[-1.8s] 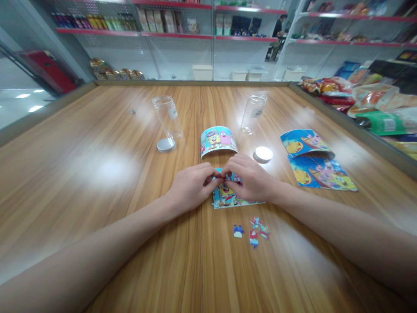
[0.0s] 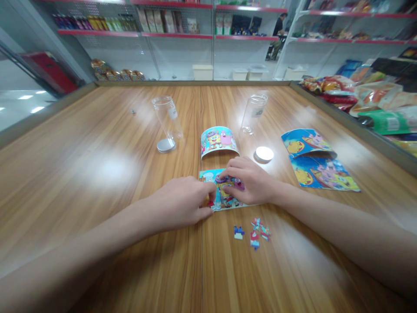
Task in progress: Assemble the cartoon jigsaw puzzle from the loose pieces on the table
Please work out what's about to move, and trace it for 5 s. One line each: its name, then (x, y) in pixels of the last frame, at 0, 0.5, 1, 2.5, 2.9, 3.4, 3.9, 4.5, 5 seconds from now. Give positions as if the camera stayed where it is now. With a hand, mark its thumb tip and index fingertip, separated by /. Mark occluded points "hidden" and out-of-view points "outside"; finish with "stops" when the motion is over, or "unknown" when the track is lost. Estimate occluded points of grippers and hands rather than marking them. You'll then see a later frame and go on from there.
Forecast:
left hand: (211, 209)/(208, 205) (210, 209)/(208, 207) (206, 210)/(206, 208) (206, 202)/(222, 179) (210, 206)/(223, 178) (211, 205)/(222, 177) (210, 202)/(222, 178) (206, 195)/(219, 184) (213, 199)/(216, 183)
right hand: (227, 189)/(222, 182) (227, 188)/(222, 182) (226, 190)/(222, 182) (238, 191)/(234, 191) (233, 198)/(231, 195) (232, 198)/(230, 194) (229, 198)/(227, 194) (218, 191)/(220, 189) (223, 191)/(220, 189)

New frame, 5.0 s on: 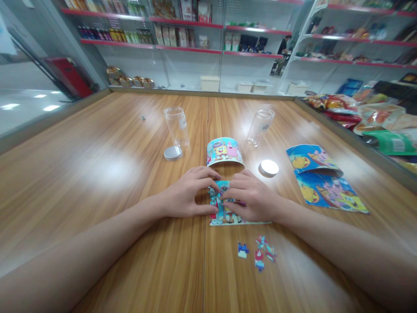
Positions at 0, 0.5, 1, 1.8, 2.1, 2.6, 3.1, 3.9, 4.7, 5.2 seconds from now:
left hand: (217, 211)/(220, 195) (216, 207)/(218, 199) (218, 202)/(218, 197) (203, 186)/(207, 183) (205, 193)/(207, 187) (205, 197)/(206, 190) (206, 197)/(211, 193) (208, 196)/(208, 188) (205, 193)/(211, 190) (205, 195)/(213, 192)

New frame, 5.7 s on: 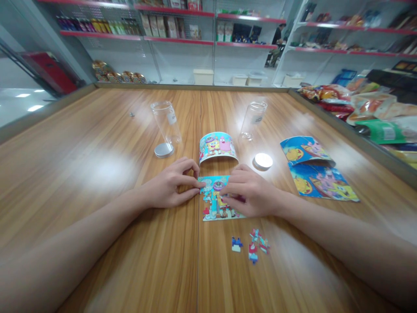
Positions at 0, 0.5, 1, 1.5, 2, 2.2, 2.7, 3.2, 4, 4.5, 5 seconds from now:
blue and white puzzle piece: (237, 244) (237, 244) (223, 234) (216, 224) (210, 216) hidden hidden hidden hidden (202, 214) (202, 214)
left hand: (197, 191)/(205, 189) (198, 191)/(204, 189) (199, 192)/(204, 189) (199, 192)/(205, 188) (207, 210)/(216, 204) (210, 220)/(215, 218) (199, 212)/(206, 218) (198, 214)/(197, 219) (199, 215)/(198, 217) (199, 224)/(196, 207) (199, 223)/(199, 213)
right hand: (227, 201)/(224, 199) (225, 245)/(235, 225) (226, 246)/(229, 232) (219, 219)/(231, 219) (228, 208)/(229, 212) (229, 208)/(232, 214) (231, 209)/(232, 214) (231, 210)/(233, 214) (229, 220)/(231, 213) (232, 217)/(230, 213) (228, 225)/(215, 217)

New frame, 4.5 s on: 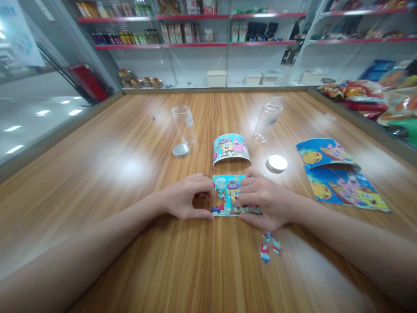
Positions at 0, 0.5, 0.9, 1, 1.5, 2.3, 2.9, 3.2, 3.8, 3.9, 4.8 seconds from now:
red and light blue puzzle piece: (265, 251) (265, 251) (265, 251) (265, 251) (265, 251) (265, 251) (250, 249) (246, 246) (245, 250) (245, 252) (233, 218)
left hand: (212, 221)/(210, 205) (212, 220)/(212, 211) (213, 220)/(212, 211) (213, 220)/(212, 211) (214, 219)/(212, 209) (212, 218)/(213, 210) (211, 220)/(214, 209) (212, 220)/(215, 210) (213, 219)/(216, 211) stops
right hand: (243, 217)/(242, 213) (240, 224)/(227, 216) (240, 222)/(228, 217) (239, 221)/(228, 217) (239, 221)/(228, 217) (250, 237)/(254, 225) (252, 256)/(259, 241) (250, 247)/(255, 241) (248, 249)/(253, 247) (250, 251)/(257, 249) (241, 217)/(245, 217)

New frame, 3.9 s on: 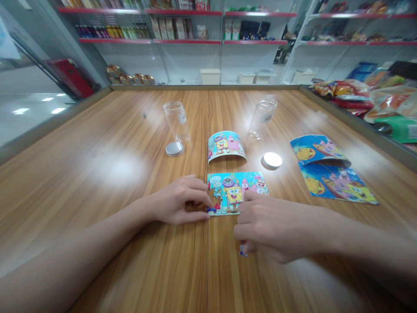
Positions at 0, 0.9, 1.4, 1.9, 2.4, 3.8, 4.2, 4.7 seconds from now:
red and light blue puzzle piece: (243, 250) (230, 216) (221, 208) (216, 203) (211, 199) stops
teal and red puzzle piece: (264, 235) (264, 235) (264, 235) (264, 235) (264, 235) (264, 235) (264, 235) (255, 240)
teal puzzle piece with red stripe: (273, 244) (273, 244) (273, 244) (273, 244) (273, 244) (273, 244) (273, 244) (261, 254)
left hand: (208, 218)/(212, 211) (205, 214)/(215, 210) (206, 213)/(217, 211) (208, 211)/(216, 207) (209, 205)/(209, 197) (208, 203)/(208, 196) (199, 205)/(210, 211) (198, 206)/(209, 212)
right hand: (248, 249)/(255, 247) (238, 214)/(242, 214) (227, 206)/(235, 205) (228, 204)/(234, 205) (229, 204)/(234, 205) (228, 203)/(234, 204) (227, 202)/(233, 203) (270, 269)/(275, 246)

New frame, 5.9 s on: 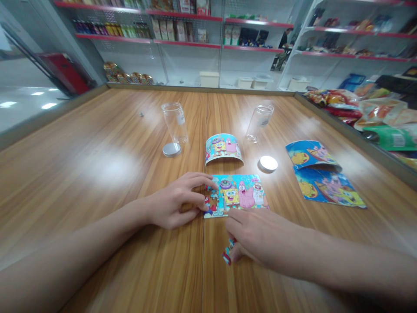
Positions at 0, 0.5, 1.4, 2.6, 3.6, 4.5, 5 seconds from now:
teal and red puzzle piece: (231, 244) (234, 255) (234, 252) (214, 191) (215, 202) (215, 196) (216, 198)
teal puzzle piece with red stripe: (227, 256) (232, 276) stops
left hand: (196, 210)/(207, 214) (198, 215)/(207, 218) (197, 215)/(208, 217) (211, 195)/(207, 199) (210, 215)/(220, 192) (211, 193)/(211, 197) (214, 214)/(221, 188)
right hand: (230, 261)/(237, 240) (240, 250)/(243, 241) (245, 245)/(243, 251) (222, 191)/(217, 192) (221, 203)/(221, 204) (220, 200)/(220, 198) (223, 197)/(222, 199)

